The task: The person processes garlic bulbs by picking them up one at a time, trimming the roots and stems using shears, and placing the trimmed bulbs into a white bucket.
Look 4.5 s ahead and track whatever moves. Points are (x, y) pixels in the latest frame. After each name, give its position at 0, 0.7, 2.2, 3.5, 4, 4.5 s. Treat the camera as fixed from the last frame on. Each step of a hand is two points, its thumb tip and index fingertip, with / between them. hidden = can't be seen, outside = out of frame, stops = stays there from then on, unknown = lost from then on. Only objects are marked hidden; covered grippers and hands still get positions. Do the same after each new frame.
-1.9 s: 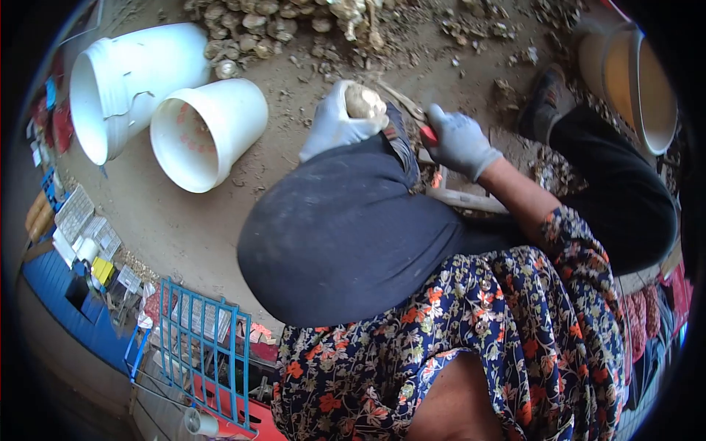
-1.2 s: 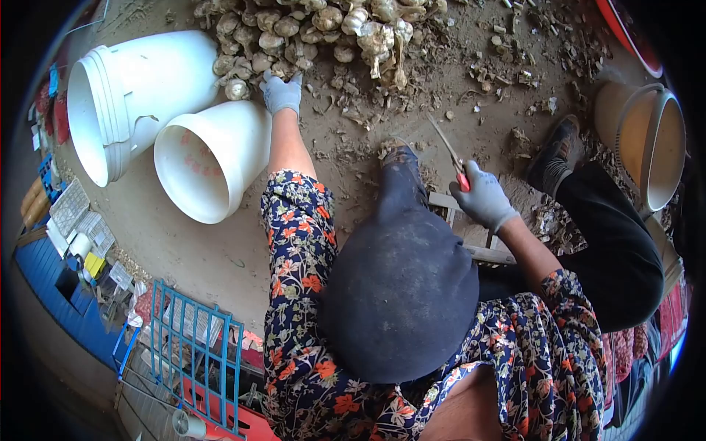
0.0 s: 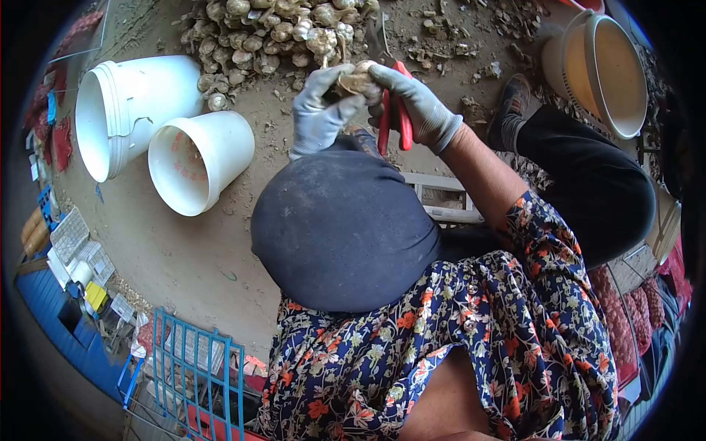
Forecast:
red-handled shears: (388, 68) (404, 88) (410, 111) (395, 118) (396, 109) (398, 125)
garlic bulb: (357, 82) (342, 83) hidden hidden hidden hidden
garlic bulb: (321, 42) (321, 42) (321, 42) (313, 88) (329, 94) (332, 103)
left hand: (361, 100)/(351, 68) (360, 99)/(337, 64) (320, 64)/(301, 62) (308, 88)/(309, 66) (347, 107)/(321, 78) (352, 113)/(326, 92)
right hand: (373, 67)/(367, 82) (396, 111)/(402, 104) (411, 129)/(421, 124) (389, 137)/(402, 126) (404, 128)/(415, 104) (399, 143)/(413, 134)

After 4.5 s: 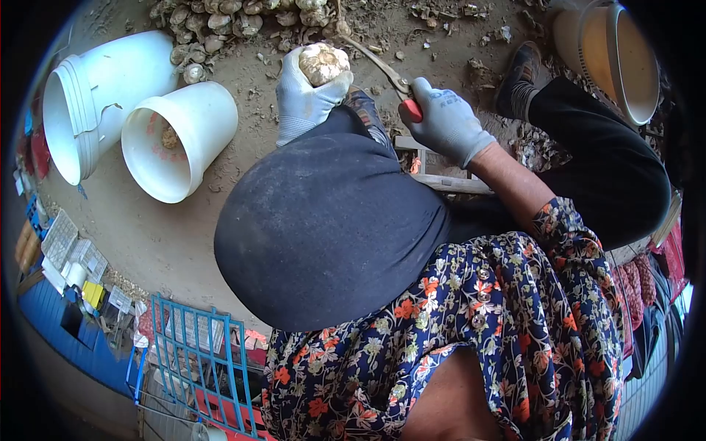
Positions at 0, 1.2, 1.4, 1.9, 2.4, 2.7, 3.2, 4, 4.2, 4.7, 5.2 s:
red-handled shears: (403, 88) (426, 76) (408, 64) (391, 72) (393, 85) (412, 82) (370, 87) (407, 84) (400, 80) (403, 76) (408, 89)
garlic bulb: (314, 14) (305, 1) (311, 14) (332, 56) (331, 60) (285, 42) (275, 64) hidden hidden hidden hidden
garlic bulb: hidden hidden hidden (312, 13) (312, 13) (312, 13) (312, 13) (304, 18) (294, 35) (312, 61) (337, 78)
left hand: (349, 74)/(316, 52) (320, 13)/(288, 2) (323, 36)/(296, 9) (350, 71)/(316, 36) (350, 72)/(314, 37) (284, 52)/(283, 40) (283, 64)/(289, 42) (309, 25)/(294, 11) (310, 50)/(292, 28) (331, 84)/(300, 37) (353, 101)/(335, 55)
right hand: (404, 109)/(420, 99) (426, 97)/(439, 94) (412, 86)/(425, 70) (397, 97)/(412, 80) (393, 107)/(412, 88) (409, 102)/(423, 97) (363, 114)/(384, 87) (405, 106)/(421, 103) (400, 101)/(416, 94) (408, 100)/(420, 70) (418, 109)/(427, 86)

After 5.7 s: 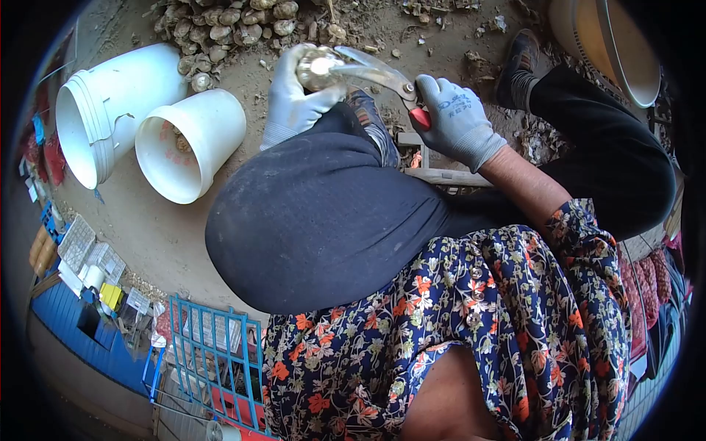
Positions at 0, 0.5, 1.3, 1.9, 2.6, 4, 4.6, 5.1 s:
red-handled shears: (406, 89) (357, 77) (414, 91) (396, 86) (400, 88) (414, 92) (386, 61) (380, 55)
garlic bulb: (319, 69) (299, 54) hidden hidden hidden hidden hidden hidden
garlic bulb: (335, 33) (335, 33) (323, 34) (325, 59) (317, 68) hidden hidden hidden
garlic bulb: hidden hidden (281, 27) (281, 27) (281, 27) (281, 27) (275, 34) (311, 48)
left hand: (334, 84)/(310, 47) (315, 65)/(291, 41) (331, 42)/(317, 35) (344, 77)/(314, 43) (339, 81)/(306, 52) (191, 90)/(172, 90) (293, 37)/(262, 22) (331, 62)/(305, 31)
right hand: (414, 113)/(424, 93) (348, 106)/(374, 93) (411, 114)/(429, 110) (395, 111)/(415, 86) (409, 109)/(421, 92) (417, 115)/(431, 104) (392, 85)/(405, 70) (393, 75)/(397, 44)

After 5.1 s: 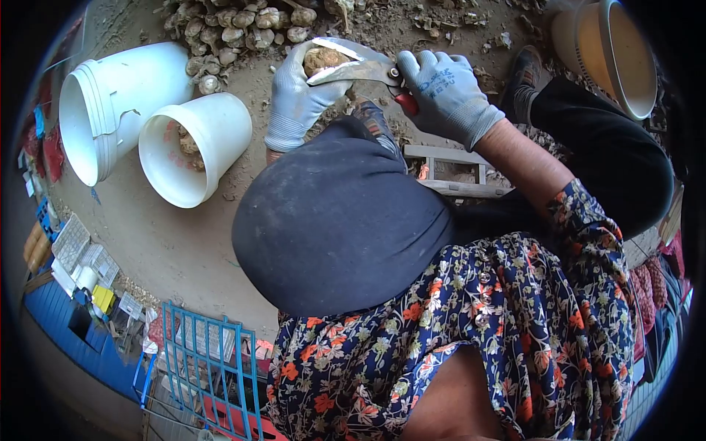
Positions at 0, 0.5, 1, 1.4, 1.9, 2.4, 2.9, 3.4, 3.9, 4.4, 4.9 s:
red-handled shears: (393, 74) (421, 88) (359, 88) (406, 100) (406, 93) (388, 82) (405, 110) (368, 101) (389, 104) (408, 104) (389, 93)
garlic bulb: (324, 63) (324, 60) (305, 66) (162, 142) hidden hidden hidden hidden hidden hidden hidden
garlic bulb: (303, 17) (303, 17) (303, 17) (303, 17) (292, 42) (306, 64) (293, 96) (302, 94) (329, 97) hidden hidden
garlic bulb: (298, 34) (298, 34) (298, 34) (298, 34) (298, 34) (298, 34) (298, 34) (298, 34) (298, 34) (298, 34) (304, 63)
left hand: (345, 79)/(320, 45) (346, 74)/(319, 47) (314, 67)/(301, 55) (187, 107)/(171, 108) (307, 52)/(284, 34) (320, 69)/(298, 61) (301, 99)/(277, 94) (322, 103)/(301, 82) (345, 108)/(326, 86) (256, 49)/(236, 57) (312, 72)/(307, 51)
right hand: (404, 94)/(409, 64) (419, 106)/(435, 99) (365, 114)/(384, 104) (402, 122)/(417, 120) (409, 114)/(418, 106) (385, 103)/(398, 100) (404, 131)/(419, 127) (374, 124)/(389, 99) (393, 126)/(407, 116) (409, 124)/(424, 120) (396, 114)/(405, 99)

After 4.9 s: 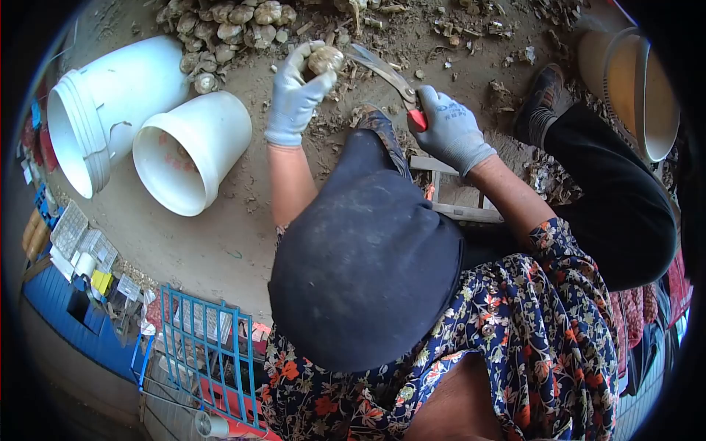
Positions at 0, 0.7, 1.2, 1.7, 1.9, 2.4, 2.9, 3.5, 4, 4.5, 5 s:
red-handled shears: (409, 96) (417, 95) (409, 103) (413, 110) (409, 109) (398, 98) (412, 94) (412, 82) (437, 95) (426, 73) (425, 71)
garlic bulb: (324, 61) (346, 78) (320, 76) (178, 159) hidden hidden hidden hidden hidden hidden hidden
garlic bulb: hidden hidden hidden hidden hidden (279, 40) (310, 62) (314, 85) hidden hidden hidden
garlic bulb: hidden hidden hidden hidden hidden hidden hidden hidden outside (346, 38) (347, 43)
left hand: (331, 70)/(325, 46) (360, 90)/(341, 62) (323, 80)/(316, 68) (185, 140)/(164, 145) (250, 37)/(227, 38) (273, 46)/(279, 31) (330, 70)/(301, 47) (305, 97)/(287, 76) (356, 4)/(327, 9) (361, 62)/(346, 16) (386, 75)/(344, 13)
right hand: (415, 118)/(425, 104) (419, 121)/(435, 107) (406, 125)/(424, 106) (407, 127)/(424, 122) (408, 129)/(426, 125) (397, 125)/(411, 115) (409, 117)/(425, 105) (424, 102)/(441, 91) (435, 118)/(450, 114) (434, 97)/(445, 71) (432, 97)/(448, 75)

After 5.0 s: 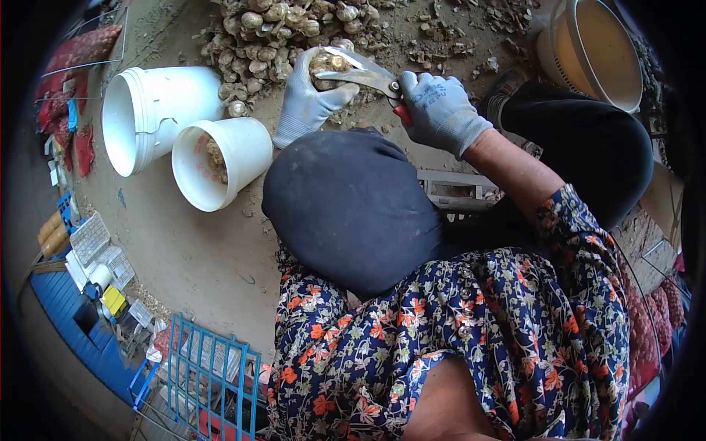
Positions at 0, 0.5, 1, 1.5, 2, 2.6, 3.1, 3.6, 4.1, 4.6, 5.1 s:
red-handled shears: (393, 87) (386, 78) (382, 80) (389, 67) (337, 37) (358, 44) (347, 64) (385, 67) (371, 35) (375, 43) (398, 51)
garlic bulb: (330, 69) (307, 55) (211, 126) hidden hidden hidden hidden hidden hidden hidden hidden
garlic bulb: hidden hidden hidden (253, 24) (279, 29) (289, 39) (287, 49) hidden hidden hidden hidden
garlic bulb: hidden hidden hidden hidden hidden hidden hidden hidden (304, 26) (317, 39) (324, 39)
left hand: (357, 88)/(328, 50) (317, 70)/(304, 44) (228, 126)/(211, 112) (267, 29)/(246, 14) (295, 38)/(268, 19) (308, 42)/(283, 29) (287, 53)/(289, 45) (260, 30)/(235, 39) (320, 32)/(289, 19) (326, 51)/(304, 26) (335, 46)/(317, 33)
right hand: (400, 107)/(412, 88) (383, 103)/(402, 88) (378, 97)/(391, 95) (387, 81)/(400, 74) (349, 54)/(350, 27) (362, 58)/(374, 53) (347, 80)/(361, 74) (382, 84)/(395, 87) (383, 49)/(385, 33) (384, 56)/(388, 38) (397, 64)/(409, 55)

